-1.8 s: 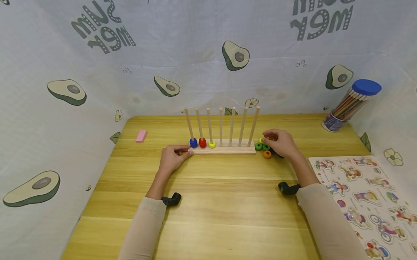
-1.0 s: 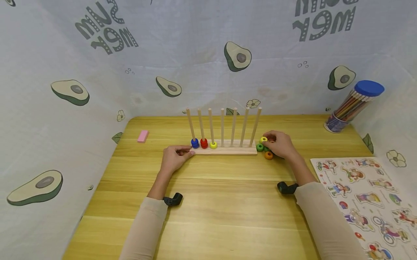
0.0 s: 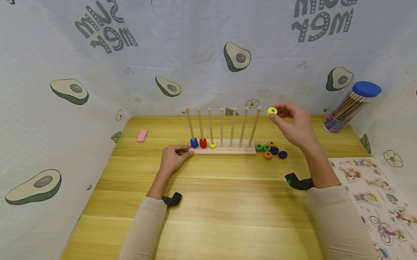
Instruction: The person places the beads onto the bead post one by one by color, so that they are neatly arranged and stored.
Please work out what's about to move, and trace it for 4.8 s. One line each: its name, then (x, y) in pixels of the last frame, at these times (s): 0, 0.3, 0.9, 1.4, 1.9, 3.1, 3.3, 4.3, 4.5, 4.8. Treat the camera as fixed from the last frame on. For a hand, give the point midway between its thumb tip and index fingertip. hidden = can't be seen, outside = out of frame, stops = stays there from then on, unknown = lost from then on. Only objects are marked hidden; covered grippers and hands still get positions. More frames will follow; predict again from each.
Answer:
yellow wooden bead: (272, 112) (256, 108) (219, 105) (209, 107) (212, 141) stops
right hand: (280, 111) (264, 107) (225, 107) (215, 107) (216, 108) (279, 116) (279, 122) (270, 144) (269, 145) (267, 147)

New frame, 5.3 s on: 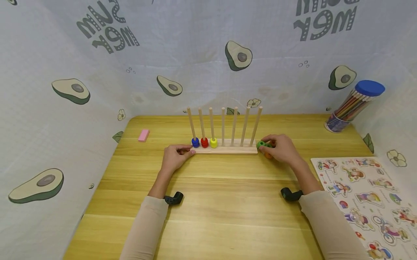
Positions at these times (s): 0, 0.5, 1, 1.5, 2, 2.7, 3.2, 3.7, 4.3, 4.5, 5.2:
green wooden bead: (261, 145) (268, 130) (272, 109) (246, 103) (228, 105) (224, 109) (223, 144) stops
right hand: (269, 144) (277, 129) (280, 108) (255, 102) (236, 106) (230, 110) (237, 106) (266, 106) (279, 127) (279, 134) (279, 144)

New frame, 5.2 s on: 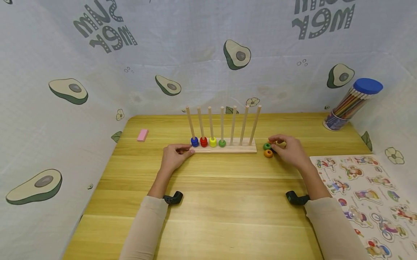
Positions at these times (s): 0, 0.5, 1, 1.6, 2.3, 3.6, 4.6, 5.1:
green wooden bead: (267, 146) (266, 146) (263, 145) (265, 140) (268, 112) (222, 105) (222, 140) (222, 140)
right hand: (278, 143) (276, 143) (271, 145) (273, 139) (277, 111) (228, 105) (236, 104) (274, 109)

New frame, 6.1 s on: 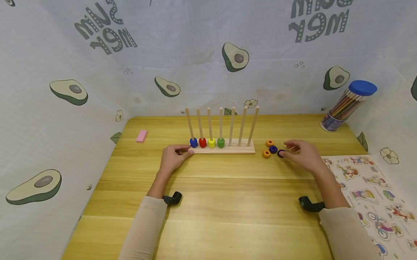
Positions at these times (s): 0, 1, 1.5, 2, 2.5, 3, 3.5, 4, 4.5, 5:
dark purple wooden bead: (281, 153) (283, 150) (280, 129) (268, 109) (245, 103) (234, 105) (233, 111) (230, 144) stops
right hand: (290, 149) (291, 151) (288, 129) (278, 110) (252, 103) (242, 106) (241, 109) (248, 105) (274, 111) (282, 130)

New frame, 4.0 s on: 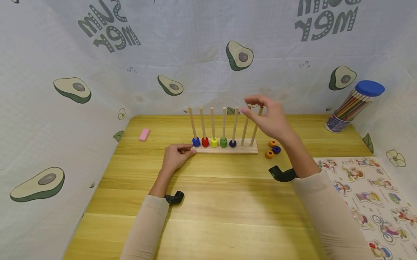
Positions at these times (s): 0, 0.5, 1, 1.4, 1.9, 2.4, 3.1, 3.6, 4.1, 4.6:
dark purple wooden bead: (276, 149) (276, 149) (276, 149) (276, 149) (276, 149) (277, 149) (278, 147) (281, 127) (267, 105) (246, 103)
right hand: (252, 105) (279, 111) (287, 131) (286, 140) (285, 147) (285, 150) (286, 147) (290, 127) (276, 105) (254, 103)

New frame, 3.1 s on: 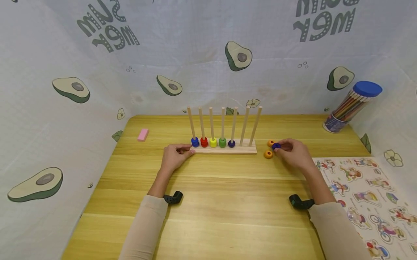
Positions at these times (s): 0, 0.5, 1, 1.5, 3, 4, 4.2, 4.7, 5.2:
dark purple wooden bead: (276, 147) (280, 127) (265, 105) (245, 103) (232, 140) stops
right hand: (285, 147) (288, 127) (274, 105) (253, 103) (273, 109) (277, 147) (276, 150) (276, 152) (275, 154)

